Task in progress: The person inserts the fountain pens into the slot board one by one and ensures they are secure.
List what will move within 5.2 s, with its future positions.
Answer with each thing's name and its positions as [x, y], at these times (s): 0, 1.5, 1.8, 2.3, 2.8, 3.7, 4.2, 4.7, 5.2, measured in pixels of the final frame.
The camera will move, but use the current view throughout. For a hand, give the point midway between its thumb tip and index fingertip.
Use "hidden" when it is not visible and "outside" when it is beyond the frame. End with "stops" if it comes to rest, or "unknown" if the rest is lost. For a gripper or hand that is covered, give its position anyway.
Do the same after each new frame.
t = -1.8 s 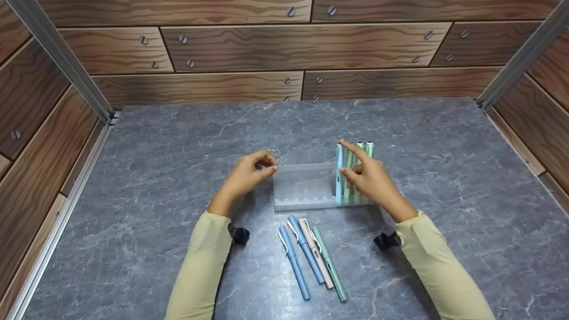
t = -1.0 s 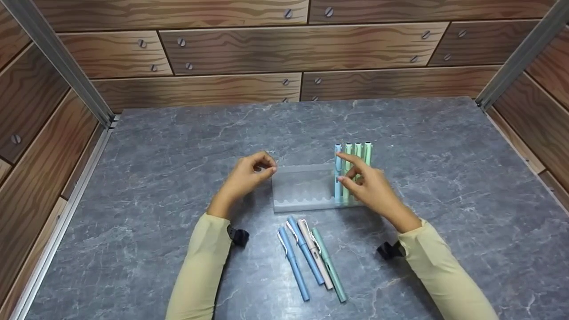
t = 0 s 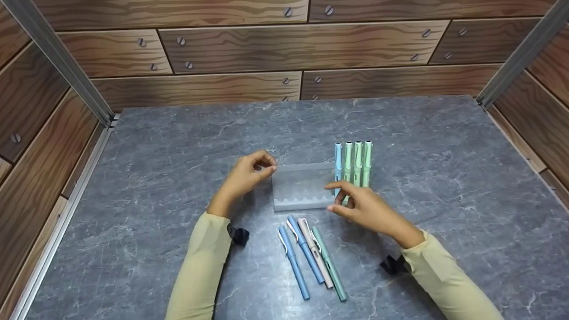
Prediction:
right hand: [332, 201] [322, 237] [322, 239] [322, 240] [323, 239] stops

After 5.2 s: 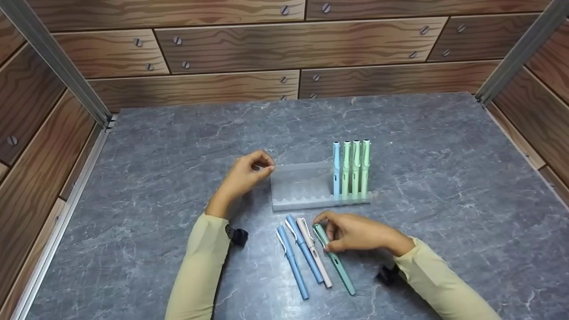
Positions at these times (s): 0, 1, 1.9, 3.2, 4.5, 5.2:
dark green fountain pen: [335, 260] [335, 254] [335, 250] [340, 225] [342, 200] [341, 193]
right hand: [326, 240] [327, 235] [328, 229] [338, 205] [347, 180] [347, 174]

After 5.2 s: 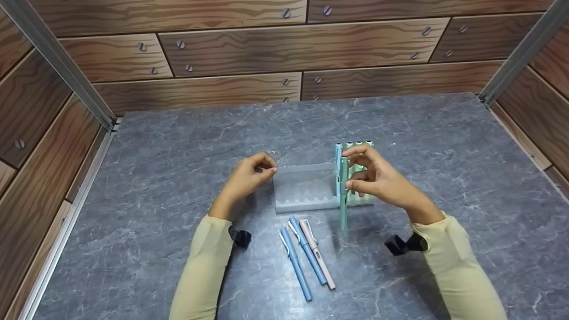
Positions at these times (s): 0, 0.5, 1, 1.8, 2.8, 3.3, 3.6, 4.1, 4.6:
dark green fountain pen: [344, 195] [342, 187] [340, 182] [338, 178] [335, 172] [333, 173] stops
right hand: [349, 175] [350, 168] [348, 166] [346, 163] [345, 160] [342, 162] [341, 165] stops

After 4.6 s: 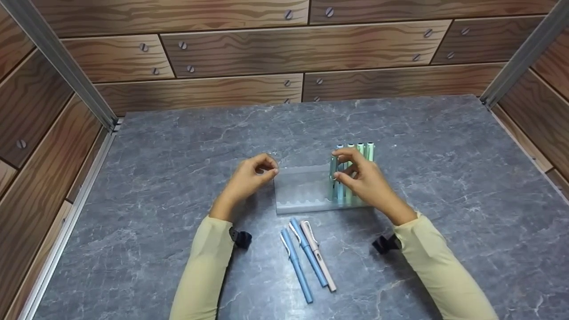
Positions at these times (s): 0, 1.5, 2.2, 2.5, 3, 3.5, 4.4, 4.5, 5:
right hand: [340, 169] [334, 166] [336, 163] [336, 163] [338, 162] [337, 170] [331, 197] [330, 200] [326, 215]

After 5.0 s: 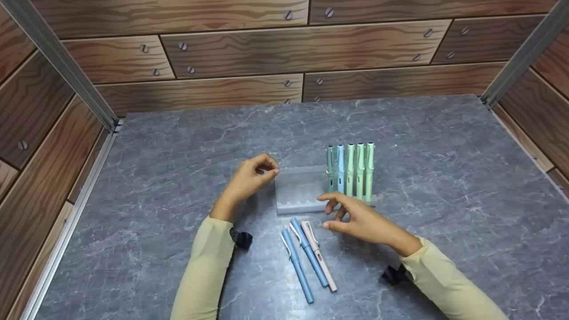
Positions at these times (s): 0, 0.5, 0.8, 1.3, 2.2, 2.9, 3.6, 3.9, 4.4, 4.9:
right hand: [327, 215] [322, 225] [320, 231] [317, 235] stops

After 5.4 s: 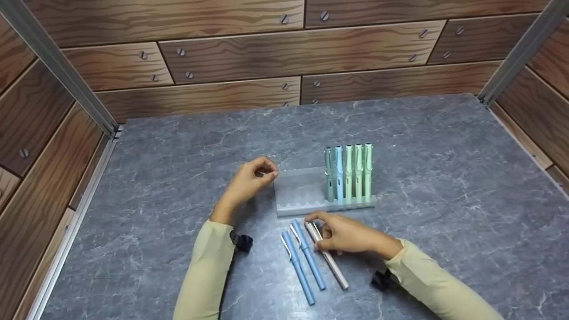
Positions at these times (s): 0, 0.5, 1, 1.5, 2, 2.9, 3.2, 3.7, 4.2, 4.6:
pale pink fountain pen: [327, 255] [332, 250] [333, 245] [335, 236] [328, 229] [320, 218] [319, 214] [319, 204] [320, 192] [321, 183]
right hand: [316, 235] [322, 230] [324, 224] [326, 215] [320, 206] [317, 195] [315, 192] [317, 183] [320, 172] [324, 166]

